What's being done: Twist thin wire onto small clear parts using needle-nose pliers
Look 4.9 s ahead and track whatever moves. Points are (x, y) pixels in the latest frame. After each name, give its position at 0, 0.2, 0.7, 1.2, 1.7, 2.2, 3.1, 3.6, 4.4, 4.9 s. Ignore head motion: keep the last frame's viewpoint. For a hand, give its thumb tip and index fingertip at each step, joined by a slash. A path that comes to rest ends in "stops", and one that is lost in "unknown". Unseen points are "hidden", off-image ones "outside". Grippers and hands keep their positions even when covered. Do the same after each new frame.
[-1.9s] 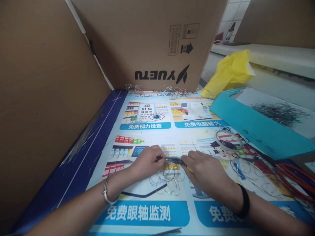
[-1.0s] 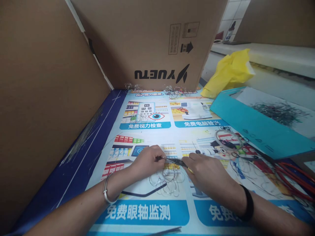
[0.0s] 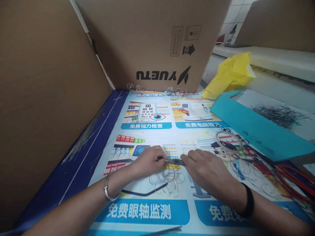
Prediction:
left hand: (162, 160)/(165, 166) (162, 161)/(164, 166) (163, 160)/(166, 167) (162, 161)/(165, 168) (163, 161)/(164, 167) (162, 161)/(165, 165) (165, 162)/(166, 166) (170, 159)/(170, 163) stops
right hand: (190, 162)/(186, 163) (185, 161)/(183, 161) (187, 159)/(185, 160) (187, 158)/(181, 155) (188, 160)/(182, 158) (189, 162)/(183, 161) (191, 164)/(185, 163) (190, 162)/(187, 164) (189, 163)/(187, 165) (189, 167)/(186, 168)

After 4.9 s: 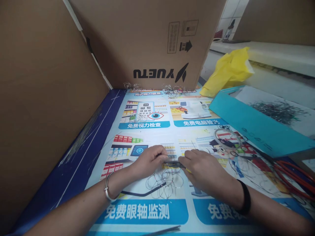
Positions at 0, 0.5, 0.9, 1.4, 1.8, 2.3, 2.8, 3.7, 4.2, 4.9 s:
left hand: (166, 156)/(164, 161) (167, 156)/(166, 162) (167, 156)/(166, 162) (167, 156)/(166, 164) (169, 160)/(168, 167) (168, 159)/(167, 165) (163, 157)/(164, 163) stops
right hand: (187, 165)/(184, 167) (189, 164)/(186, 165) (188, 164)/(185, 165) (187, 163)/(183, 162) (185, 159)/(185, 163) (187, 159)/(187, 165) (187, 160)/(187, 164) (193, 163)/(191, 166) (193, 165)/(190, 167) (190, 164)/(187, 166)

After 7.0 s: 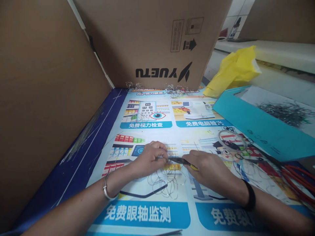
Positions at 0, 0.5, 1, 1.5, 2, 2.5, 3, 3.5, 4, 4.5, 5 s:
left hand: (163, 160)/(167, 163) (164, 163)/(166, 168) (164, 163)/(164, 170) (164, 164)/(165, 170) (164, 161)/(166, 167) (165, 161)/(166, 166) (166, 164)/(167, 169) (164, 166)/(163, 172) (166, 160)/(168, 163) stops
right hand: (189, 163)/(187, 165) (191, 161)/(188, 164) (191, 158)/(188, 162) (191, 161)/(190, 166) (191, 165)/(190, 167) (188, 168)/(187, 167) (189, 164)/(184, 163) (191, 161)/(189, 165) (188, 165)/(188, 166) (188, 168)/(191, 173) (188, 166)/(186, 166)

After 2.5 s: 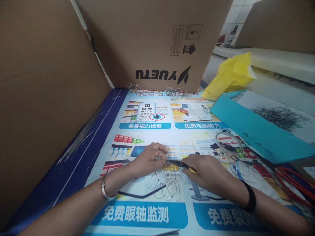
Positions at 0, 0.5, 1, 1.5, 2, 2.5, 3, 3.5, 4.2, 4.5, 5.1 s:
yellow-handled needle-nose pliers: (182, 165) (179, 164) (179, 164) (183, 163) (183, 164) (184, 164) (183, 163) (188, 156) (184, 168) (181, 171) (190, 167)
left hand: (164, 161)/(165, 167) (164, 165)/(166, 170) (163, 166)/(161, 172) (165, 160)/(167, 164) (164, 161)/(166, 166) (165, 160)/(166, 166) (165, 161)/(166, 167) (164, 159)/(164, 166) (163, 159)/(166, 165) (165, 160)/(167, 165) (165, 160)/(168, 167)
right hand: (186, 168)/(185, 168) (188, 165)/(182, 163) (190, 162)/(187, 166) (186, 166)/(186, 167) (186, 169)/(189, 173) (186, 167)/(184, 167) (188, 165)/(183, 166) (191, 159)/(189, 158) (190, 168)/(185, 168) (191, 170)/(184, 170) (197, 165)/(191, 165)

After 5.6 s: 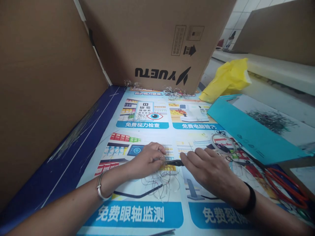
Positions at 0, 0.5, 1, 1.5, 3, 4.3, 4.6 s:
yellow-handled needle-nose pliers: (179, 163) (177, 162) (177, 162) (177, 163) (178, 163) (182, 158) (187, 161)
left hand: (163, 161)/(164, 168) (162, 160)/(162, 169) (162, 160)/(160, 169) (162, 162)/(160, 171) (162, 161)/(161, 170) (161, 159)/(162, 166) (160, 156)/(161, 162)
right hand: (190, 161)/(183, 158) (189, 161)/(181, 157) (187, 160)/(182, 159) (186, 160)/(183, 161) (186, 161)/(185, 165) (191, 160)/(184, 158) (192, 161)/(188, 161)

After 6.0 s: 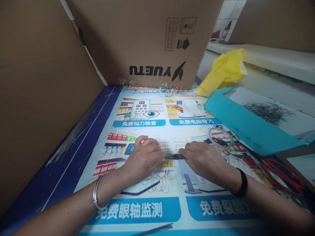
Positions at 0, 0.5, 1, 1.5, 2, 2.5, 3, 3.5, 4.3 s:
yellow-handled needle-nose pliers: (178, 157) (179, 158) (176, 155) (171, 152) (169, 150) (179, 151) (177, 157) (180, 152) (173, 152)
looped thin wire with small clear parts: (158, 174) (154, 169) (154, 168) (151, 166) (152, 165) (151, 161) stops
left hand: (163, 157)/(166, 160) (152, 146)/(153, 152) (151, 145)/(152, 150) (150, 144)/(151, 149) (150, 144)/(151, 151) (147, 142)/(149, 148) stops
right hand: (187, 155)/(183, 156) (183, 161)/(181, 158) (181, 158)/(180, 156) (180, 153)/(178, 156) (178, 151)/(178, 154) (181, 155)/(181, 154) (178, 161)/(180, 159) (181, 156)/(180, 154) (175, 156)/(173, 154)

